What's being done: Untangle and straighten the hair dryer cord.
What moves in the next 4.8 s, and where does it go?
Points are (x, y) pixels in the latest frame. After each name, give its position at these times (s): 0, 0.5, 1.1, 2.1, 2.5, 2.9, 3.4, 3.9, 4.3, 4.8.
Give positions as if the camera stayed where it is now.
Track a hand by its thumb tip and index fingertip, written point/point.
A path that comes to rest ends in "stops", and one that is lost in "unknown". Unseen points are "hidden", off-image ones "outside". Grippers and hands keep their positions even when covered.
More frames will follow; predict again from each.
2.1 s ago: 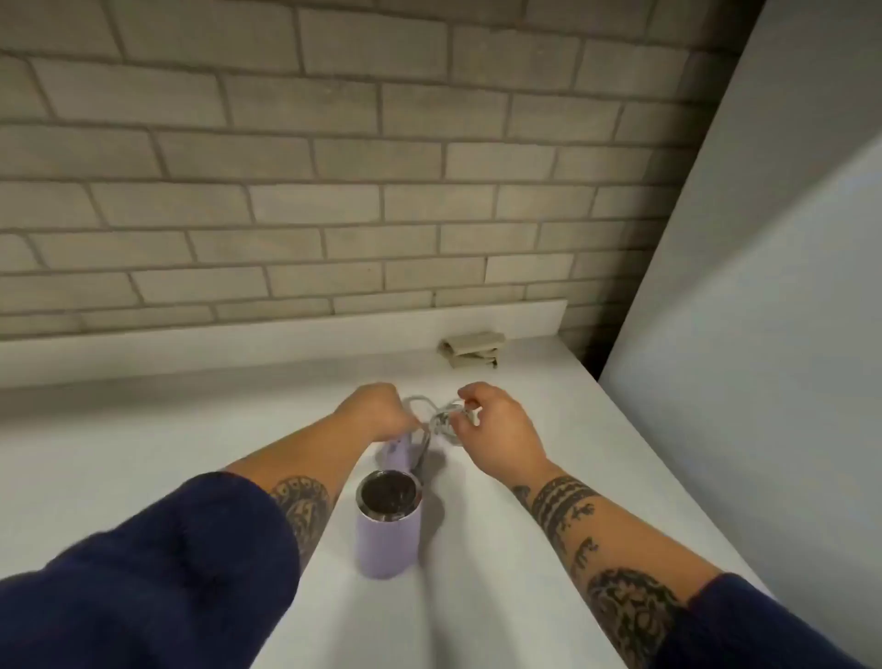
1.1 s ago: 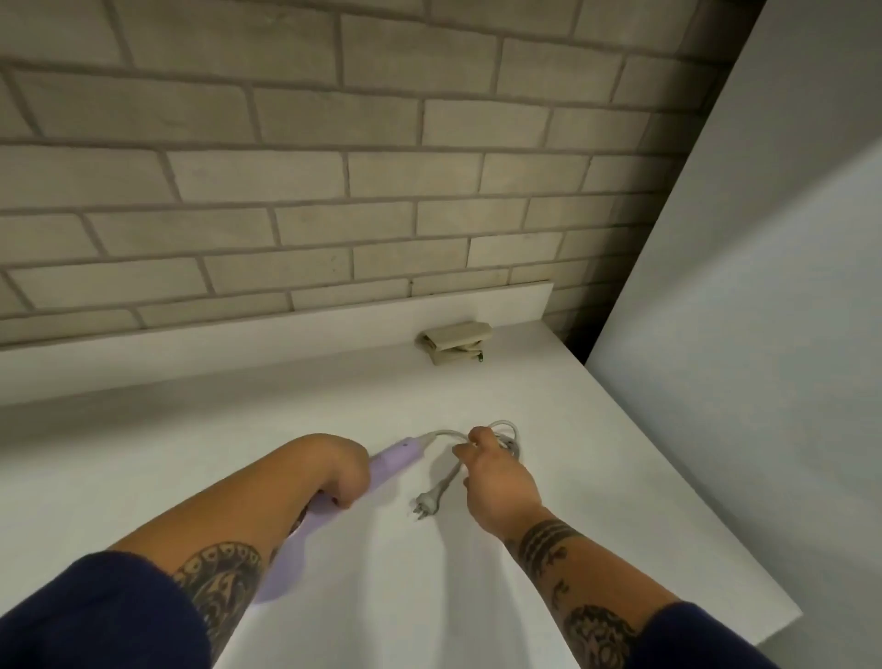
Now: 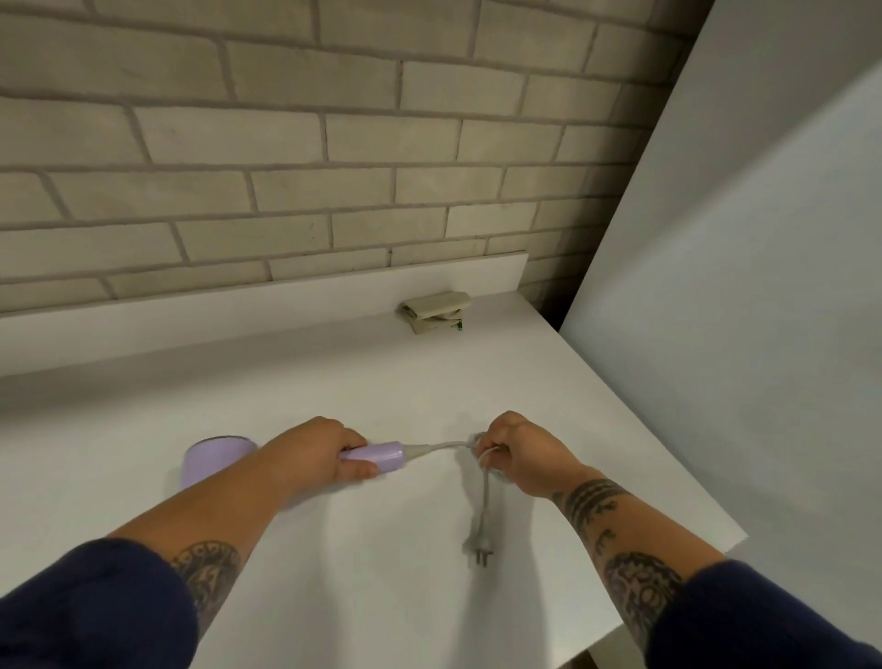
purple hair dryer: (248, 462) (253, 475) (253, 484) stops
gray hair dryer cord with plug: (482, 452) (491, 447) (502, 433) (498, 430) (491, 442) (494, 449) (487, 460) (486, 456) (487, 465) (487, 450)
left hand: (377, 468)/(363, 467) (422, 441)/(417, 436) (487, 449)/(484, 432) (472, 427)/(487, 415) (470, 435)/(467, 438) (468, 435)/(464, 443) (466, 440)/(463, 442) (469, 452)/(463, 451) (468, 456)/(460, 455) (467, 437)/(465, 445)
right hand: (487, 455)/(479, 459) (503, 455)/(487, 423) (512, 421)/(509, 406) (490, 425)/(487, 413) (494, 441)/(484, 426) (508, 401)/(489, 426) (478, 430)/(480, 438) (494, 415)/(487, 428) (477, 423)/(473, 430) (505, 402)/(496, 408)

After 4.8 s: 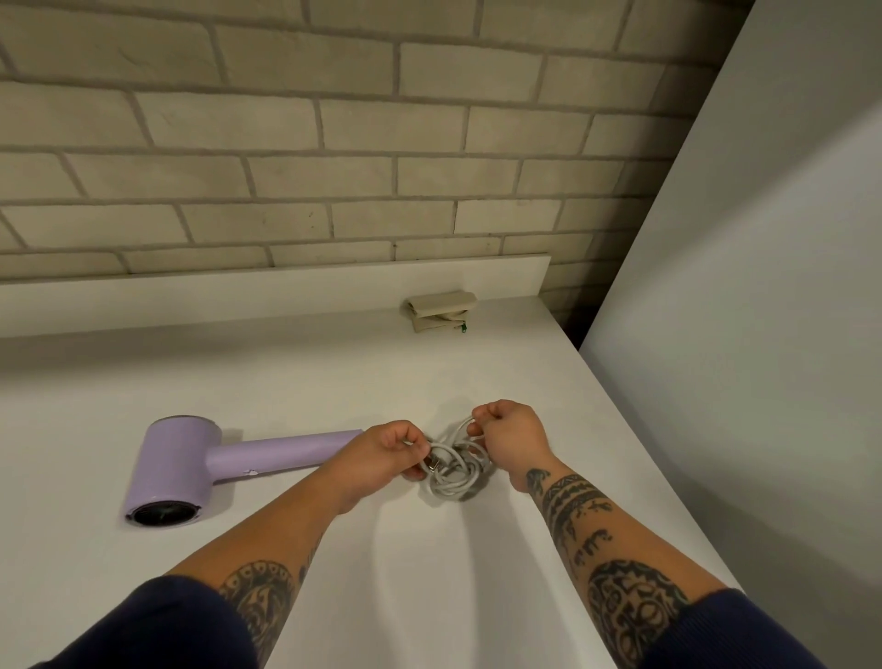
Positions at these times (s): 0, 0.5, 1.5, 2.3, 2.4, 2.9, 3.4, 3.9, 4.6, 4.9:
gray hair dryer cord with plug: (453, 465) (448, 452) (440, 439) (421, 435) (423, 435) (419, 439) stops
left hand: (431, 447)/(428, 456) (415, 432)/(417, 447) (432, 418)/(445, 423) (420, 430)/(424, 424) (422, 429)/(427, 421) (415, 424)/(416, 436) (410, 408)/(432, 428) (414, 412)/(429, 437) (411, 408)/(424, 434) (417, 418)/(412, 450)
right hand: (484, 415)/(473, 420) (502, 412)/(504, 413) (439, 434)/(448, 421) (418, 448)/(422, 440) (422, 438)/(425, 427) (434, 440)/(426, 442) (437, 449)/(426, 447) (406, 434)/(405, 444) (385, 455)/(404, 440) (415, 444)/(411, 445)

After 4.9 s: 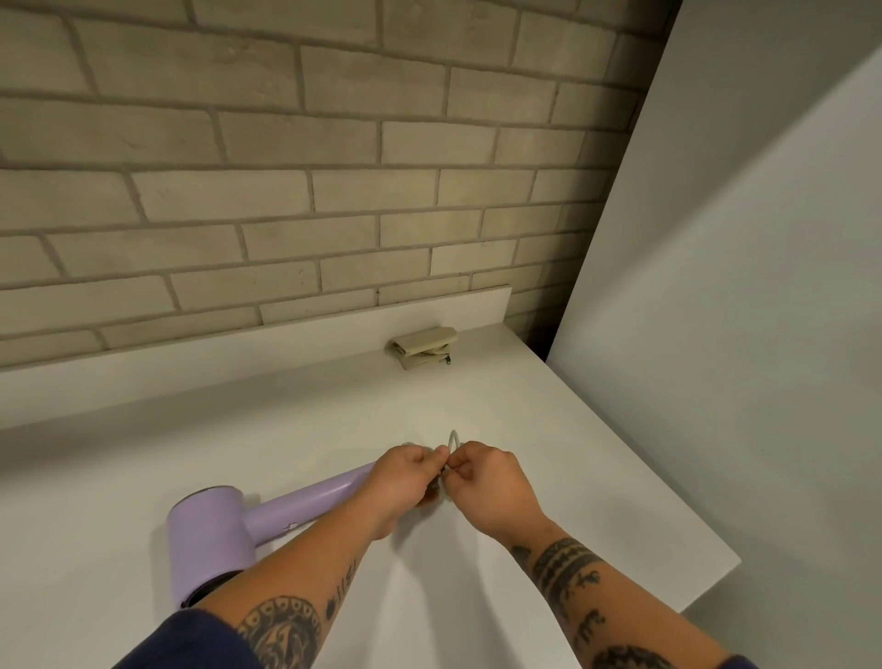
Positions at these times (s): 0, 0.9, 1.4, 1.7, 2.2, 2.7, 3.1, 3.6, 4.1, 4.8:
gray hair dryer cord with plug: (446, 462) (438, 458) (437, 463) (440, 476) (444, 474) (437, 462) (447, 471) (453, 471) (457, 448) (463, 448)
left hand: (444, 448)/(443, 479) (422, 437)/(420, 425) (423, 448)/(427, 438) (428, 445)/(432, 442) (417, 442)/(426, 452) (403, 441)/(415, 447) (424, 452)/(443, 461) (458, 518)/(443, 480) (445, 463)/(444, 447) (452, 428)/(457, 433)
right hand: (452, 472)/(448, 473) (459, 486)/(456, 480) (437, 477)/(438, 471) (454, 483)/(445, 463) (475, 472)/(457, 475) (502, 484)/(487, 493) (484, 495)/(480, 497) (471, 502)/(476, 466) (467, 445)/(468, 417) (475, 429)/(457, 457)

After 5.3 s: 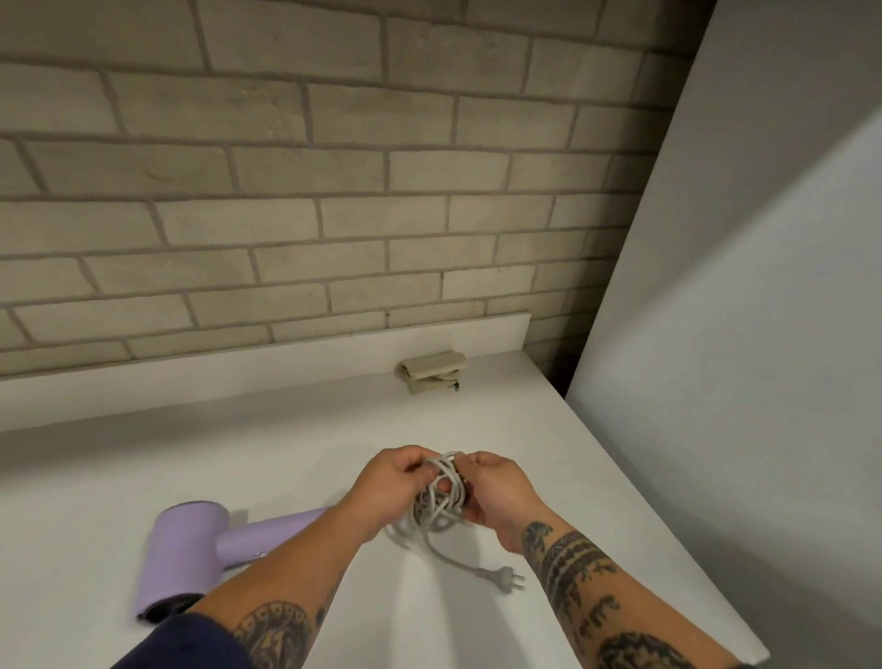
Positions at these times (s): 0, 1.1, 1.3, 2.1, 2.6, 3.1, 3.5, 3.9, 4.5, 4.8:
gray hair dryer cord with plug: (440, 495) (446, 491) (451, 491) (455, 495) (459, 505) (476, 511) (474, 515) (463, 494) stops
left hand: (434, 468)/(445, 465) (441, 462)/(443, 464) (446, 462)/(448, 460) (446, 468)/(448, 469) (452, 475)/(454, 478) (467, 527)/(468, 478) (461, 513)/(470, 478) (454, 495)/(452, 460) (459, 483)/(455, 461) (461, 478)/(452, 471)
right hand: (455, 459)/(446, 472) (475, 445)/(466, 444) (456, 447)/(448, 455) (464, 444)/(451, 436) (502, 443)/(489, 448) (510, 446)/(501, 454) (478, 464)/(470, 470) (473, 467)/(476, 484) (464, 474)/(462, 470) (459, 488)/(459, 475)

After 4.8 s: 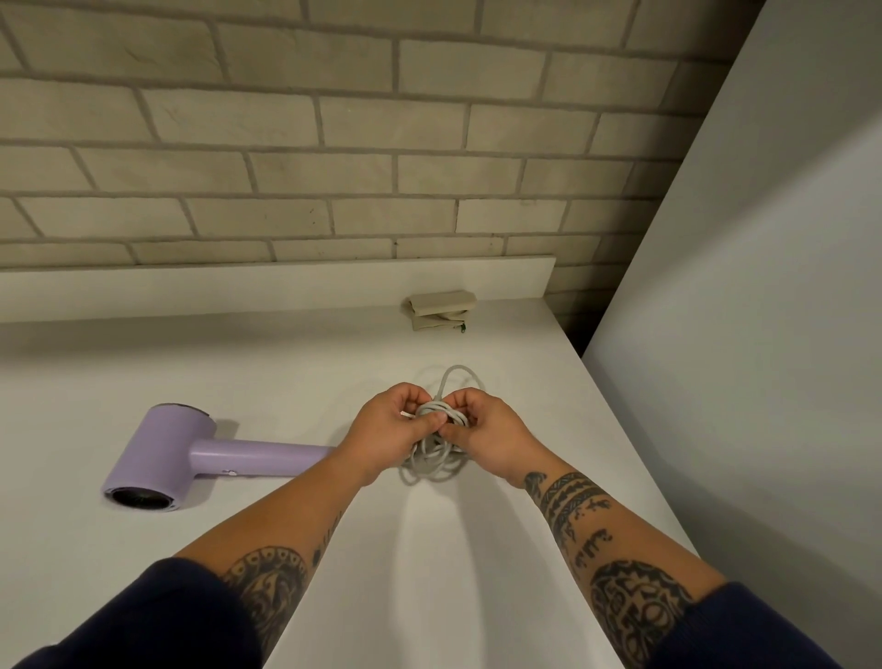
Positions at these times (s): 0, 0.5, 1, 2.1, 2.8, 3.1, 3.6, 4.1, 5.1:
gray hair dryer cord with plug: (437, 436) (434, 444) (434, 446) (435, 434) (432, 429) (415, 422) (391, 418) (397, 436) (405, 433)
left hand: (442, 416)/(433, 409) (439, 412)/(429, 412) (420, 422)/(424, 413) (417, 405)/(418, 407) (437, 377)/(429, 414) (407, 361)/(413, 396) (391, 356)/(392, 394) (404, 402)/(394, 420) (403, 409)/(413, 398)
right hand: (437, 426)/(440, 414) (432, 419)/(438, 420) (439, 417)/(439, 413) (496, 361)/(492, 355) (534, 392)/(523, 383) (563, 451)/(548, 433) (507, 443)/(524, 417) (401, 430)/(412, 416) (424, 428)/(427, 421)

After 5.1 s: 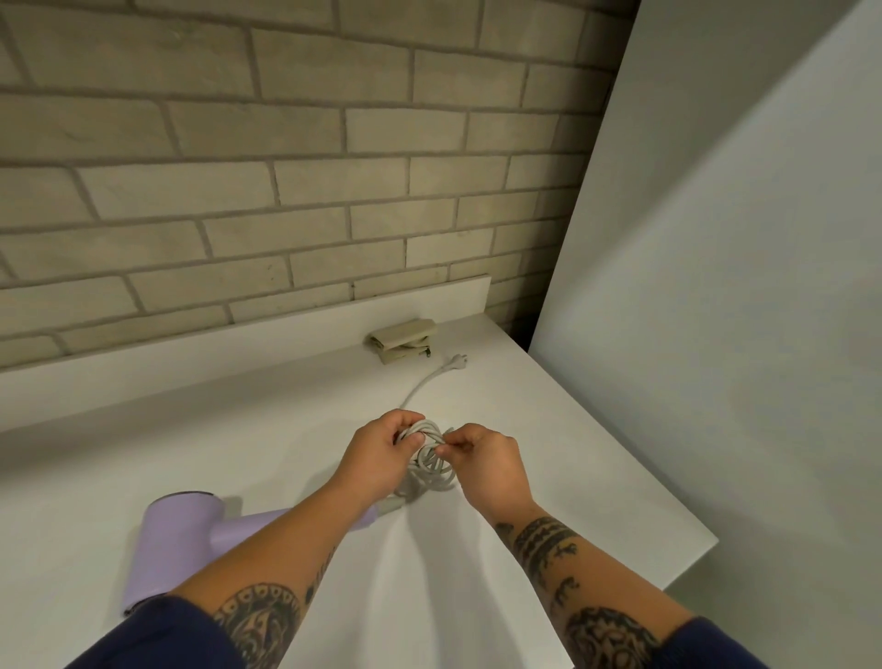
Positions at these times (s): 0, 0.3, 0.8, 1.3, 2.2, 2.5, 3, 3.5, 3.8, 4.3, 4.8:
left hand: (420, 436)/(427, 422) (405, 424)/(408, 424) (405, 430)/(407, 426) (396, 426)/(406, 427) (413, 429)/(415, 436) (417, 432)/(415, 444) (418, 435)/(423, 441) (418, 433)/(425, 440) (419, 436)/(428, 442) (415, 437)/(424, 441) (410, 428)/(414, 438)
right hand: (443, 447)/(443, 441) (440, 451)/(434, 448) (427, 446)/(430, 450) (440, 436)/(438, 446) (444, 424)/(439, 425) (474, 410)/(466, 418) (426, 428)/(424, 422) (462, 412)/(455, 413) (434, 425)/(427, 421) (430, 435)/(427, 423) (452, 421)/(450, 421)

